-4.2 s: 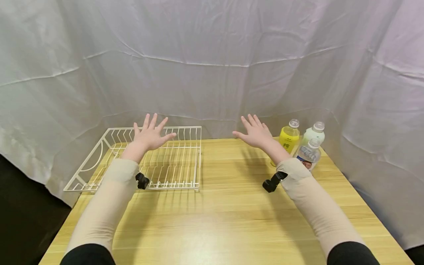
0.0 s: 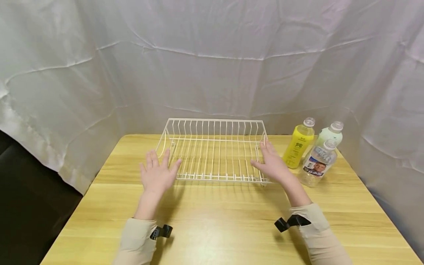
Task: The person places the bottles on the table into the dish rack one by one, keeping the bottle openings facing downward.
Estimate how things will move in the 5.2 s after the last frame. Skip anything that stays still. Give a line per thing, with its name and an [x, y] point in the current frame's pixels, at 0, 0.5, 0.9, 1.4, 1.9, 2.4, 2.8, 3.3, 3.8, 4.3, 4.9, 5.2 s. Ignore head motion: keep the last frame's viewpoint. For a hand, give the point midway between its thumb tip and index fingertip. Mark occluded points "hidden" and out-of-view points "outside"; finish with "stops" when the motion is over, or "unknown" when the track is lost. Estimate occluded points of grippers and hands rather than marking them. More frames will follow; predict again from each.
clear bottle with blue and white label: [317, 164] [317, 164] [317, 164] [317, 164] [317, 164] [317, 164] [317, 164] [318, 163] [318, 158] [315, 151] [308, 144] [294, 137]
right hand: [257, 151] [265, 150] [274, 154] [310, 166] [328, 174] [320, 175] [312, 176] [311, 173] [315, 171] [318, 166] [314, 156] [306, 149]

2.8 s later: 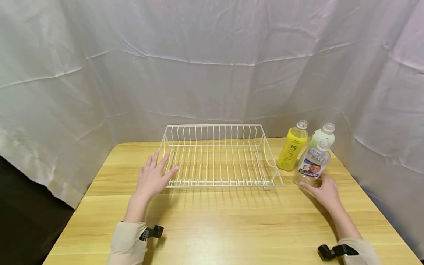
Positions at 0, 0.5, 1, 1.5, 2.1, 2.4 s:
clear bottle with blue and white label: [312, 165] [312, 164] [311, 159] [308, 153] [299, 146] [286, 140]
right hand: [308, 177] [307, 174] [311, 172] [313, 167] [308, 158] [299, 151]

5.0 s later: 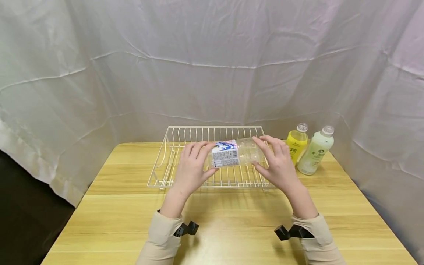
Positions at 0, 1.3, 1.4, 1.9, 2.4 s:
clear bottle with blue and white label: [229, 153] [233, 151] [233, 150] [235, 149] [238, 144]
left hand: [217, 157] [219, 157] [219, 158] [213, 156] [185, 151]
right hand: [255, 150] [259, 147] [260, 147] [261, 147] [264, 142]

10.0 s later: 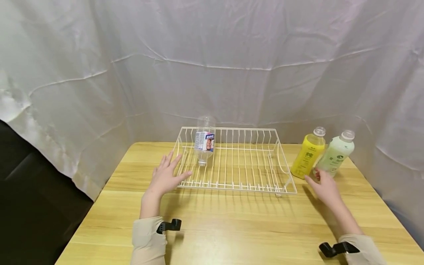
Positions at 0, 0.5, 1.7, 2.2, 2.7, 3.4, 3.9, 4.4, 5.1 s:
yellow bottle: [308, 154] [305, 152] [299, 151] [298, 151] [297, 148] [291, 142] [285, 142] [275, 144] [258, 150]
right hand: [310, 171] [304, 171] [297, 165] [294, 165] [296, 162] [297, 151] [300, 147] [295, 147] [279, 153]

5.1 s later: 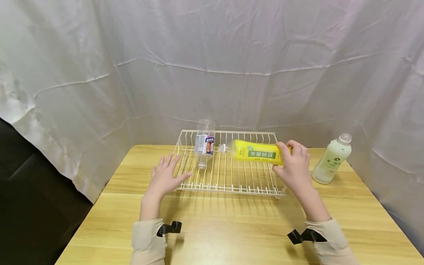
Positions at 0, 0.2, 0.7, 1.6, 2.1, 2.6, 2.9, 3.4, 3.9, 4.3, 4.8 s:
yellow bottle: [256, 152] [253, 155] [245, 161] [234, 169] [232, 164] [232, 161] [232, 161] [236, 157] [245, 151] [249, 149] [245, 147]
left hand: [188, 162] [193, 162] [213, 164] [219, 169] [216, 166] [215, 165] [216, 165] [215, 162] [203, 158] [190, 158] [188, 162]
right hand: [278, 156] [275, 158] [268, 161] [256, 167] [259, 160] [265, 154] [263, 155] [267, 152] [273, 144] [270, 138] [252, 133]

